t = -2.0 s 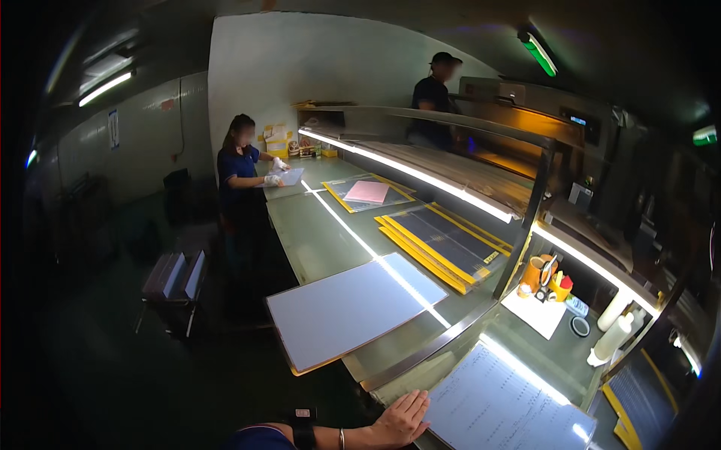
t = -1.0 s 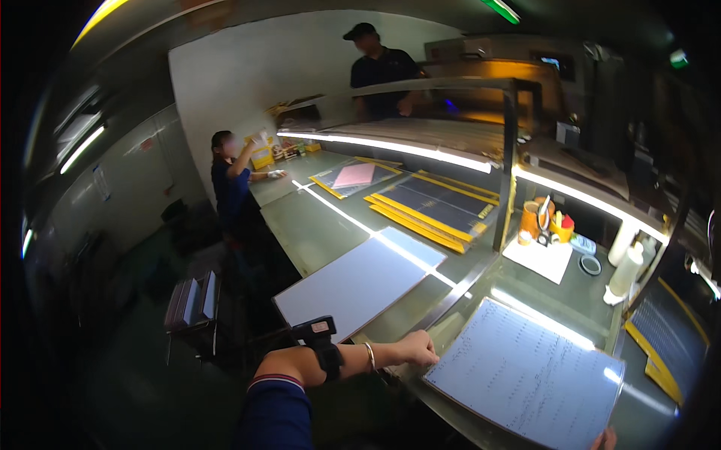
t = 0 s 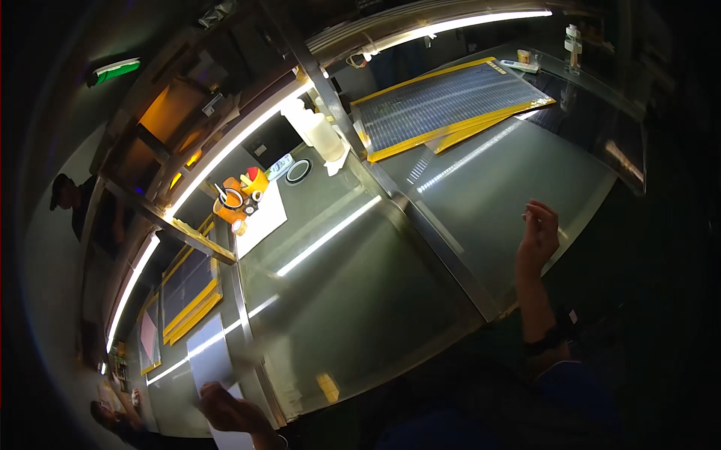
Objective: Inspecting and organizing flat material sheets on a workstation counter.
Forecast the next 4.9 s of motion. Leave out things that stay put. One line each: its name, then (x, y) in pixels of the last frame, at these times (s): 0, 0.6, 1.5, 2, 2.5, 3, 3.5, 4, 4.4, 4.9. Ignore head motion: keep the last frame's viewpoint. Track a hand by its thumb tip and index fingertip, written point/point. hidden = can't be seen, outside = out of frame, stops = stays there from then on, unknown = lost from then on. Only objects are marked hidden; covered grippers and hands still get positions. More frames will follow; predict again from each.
pale blue copper-edged board: (374, 288) (358, 290) (400, 279) stops
pale blue copper-edged board: (216, 373) (216, 373) (203, 416) (282, 389) (278, 385) (333, 359) (590, 318) (642, 357) (603, 363) (597, 361)
transparent film with black pattern: hidden hidden hidden (279, 391) (275, 387) (277, 356) (360, 279) (342, 272) (332, 273) (327, 271)
left hand: (219, 382)/(219, 379) (361, 368)/(335, 349) outside outside (333, 443)/(327, 440) (265, 394)/(274, 389) (278, 298)/(280, 290) (286, 315)/(291, 311) (284, 316)/(286, 313) (270, 313)/(278, 308)
right hand: (532, 213)/(528, 207) (469, 252)/(465, 248) (429, 280)/(420, 277) (325, 410)/(325, 424) (326, 417)/(318, 427) (354, 361)/(335, 343) (617, 370)/(621, 342) (615, 385)/(630, 376) (576, 387)/(589, 379) (577, 382)/(588, 373)

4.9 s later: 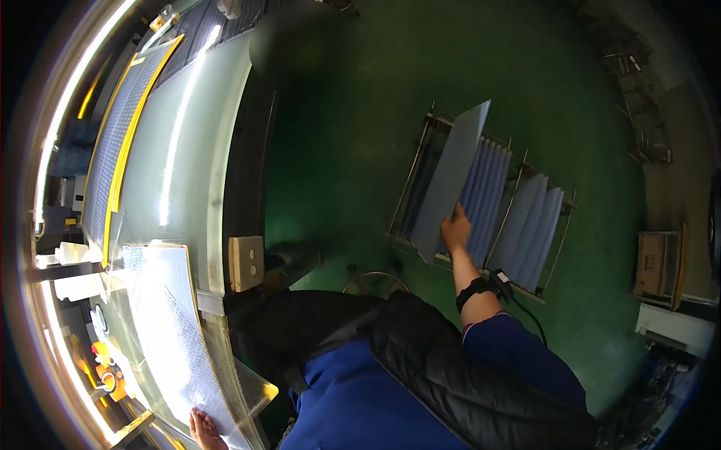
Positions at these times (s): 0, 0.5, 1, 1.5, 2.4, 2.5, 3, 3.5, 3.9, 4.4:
pale blue copper-edged board: (451, 182) (441, 174) (441, 171) (438, 181) hidden hidden hidden hidden hidden hidden
transparent film with black pattern: (184, 351) (184, 351) (186, 351) (186, 347) (211, 364) (211, 364) (192, 365) (191, 356) stops
left hand: (195, 420)/(196, 410) (196, 418)/(199, 410) (196, 417)/(199, 409) (196, 415)/(198, 407) (295, 443)/(276, 448) (284, 449)/outside outside/(226, 446) (254, 445)/(233, 439) stops
right hand: (449, 217)/(454, 199) (441, 202)/(448, 184) (432, 200)/(445, 184) (434, 187)/(460, 182) (267, 213)/(266, 203) (241, 205)/(243, 199) (173, 221)/(168, 214) (175, 213)/(174, 207) stops

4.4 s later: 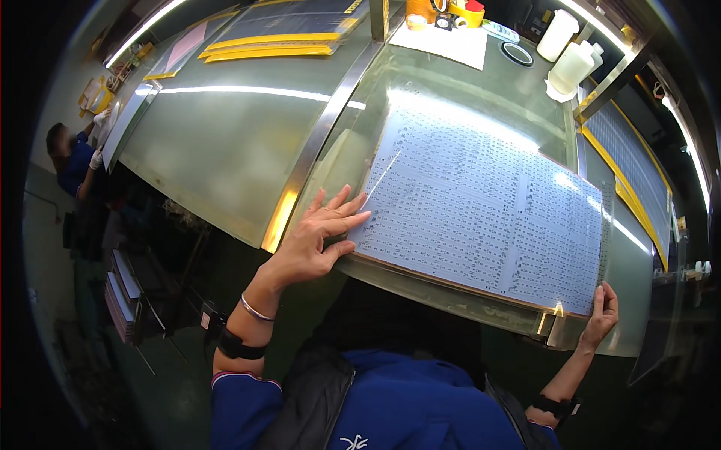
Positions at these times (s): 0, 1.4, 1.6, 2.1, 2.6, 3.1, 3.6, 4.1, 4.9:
pale blue copper-edged board: (484, 208) (484, 208) (484, 208) (484, 208) (484, 208) (484, 208) (484, 208) (484, 208) (484, 231)
transparent film with black pattern: (487, 208) (494, 221) (495, 222) (489, 221) (479, 219) (498, 219) (498, 219) (498, 219) (482, 230)
left hand: (351, 246)/(373, 215) (340, 254)/(358, 224) (340, 256)/(357, 225) (333, 259)/(350, 227) (403, 148)/(399, 121) (388, 129)/(389, 107) (399, 130)/(390, 99) (401, 155)/(387, 117) (335, 306)/(350, 292)
right hand: (602, 290)/(603, 282) (593, 204)/(589, 191) (592, 204)/(588, 192) (585, 206)/(587, 192) (582, 210)/(591, 196) (575, 304)/(598, 264) (552, 301)/(574, 256) (581, 208)/(595, 198) (576, 259)/(585, 247)

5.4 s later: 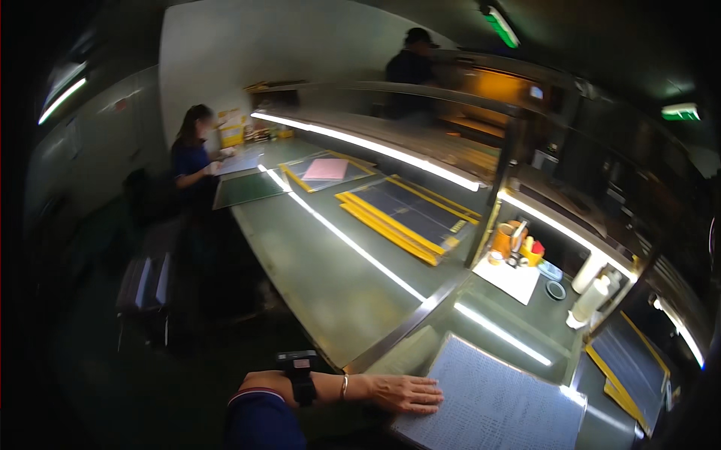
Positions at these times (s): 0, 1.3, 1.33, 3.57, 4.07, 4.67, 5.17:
left hand: (416, 404)/(438, 403) (477, 185)/(471, 179) (465, 224)/(464, 213) (333, 306)/(322, 291) (330, 305)/(318, 289) (304, 364)/(296, 361) outside/(404, 430)

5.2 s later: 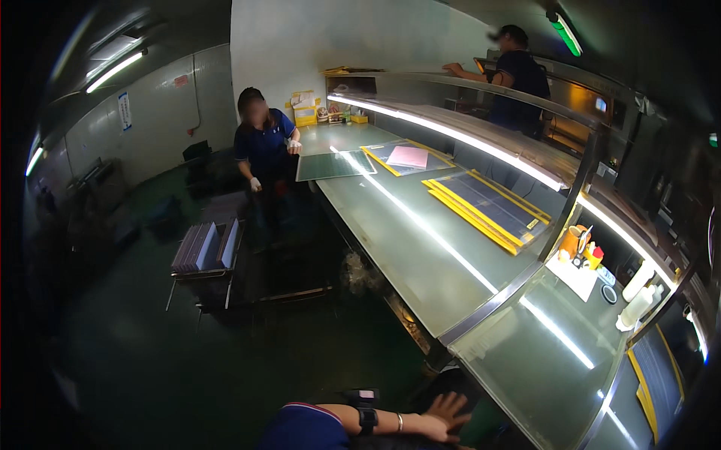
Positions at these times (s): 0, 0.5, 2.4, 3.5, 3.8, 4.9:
left hand: (456, 440)/(464, 412) outside (470, 416)/(471, 416) (477, 423)/(474, 424) (479, 417)/(479, 412) outside/(450, 442)
right hand: outside outside (467, 432)/(463, 430) (474, 431)/(476, 426) (466, 430)/(467, 425) (455, 449)/(451, 448)

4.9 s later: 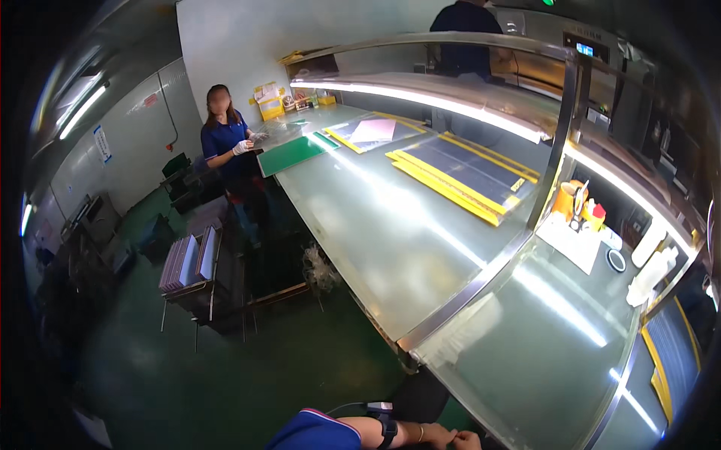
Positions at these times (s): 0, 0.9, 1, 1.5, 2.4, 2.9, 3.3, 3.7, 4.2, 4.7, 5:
left hand: outside/(450, 433) outside/(453, 435) outside/(453, 436) (455, 432)/(458, 424) (455, 424)/(459, 416) (455, 425)/(459, 416) unknown
right hand: (455, 440)/(451, 439) (453, 436)/(451, 432) (456, 435)/(453, 432) (453, 421)/(450, 419) (454, 415)/(455, 411) (455, 419)/(453, 416) stops

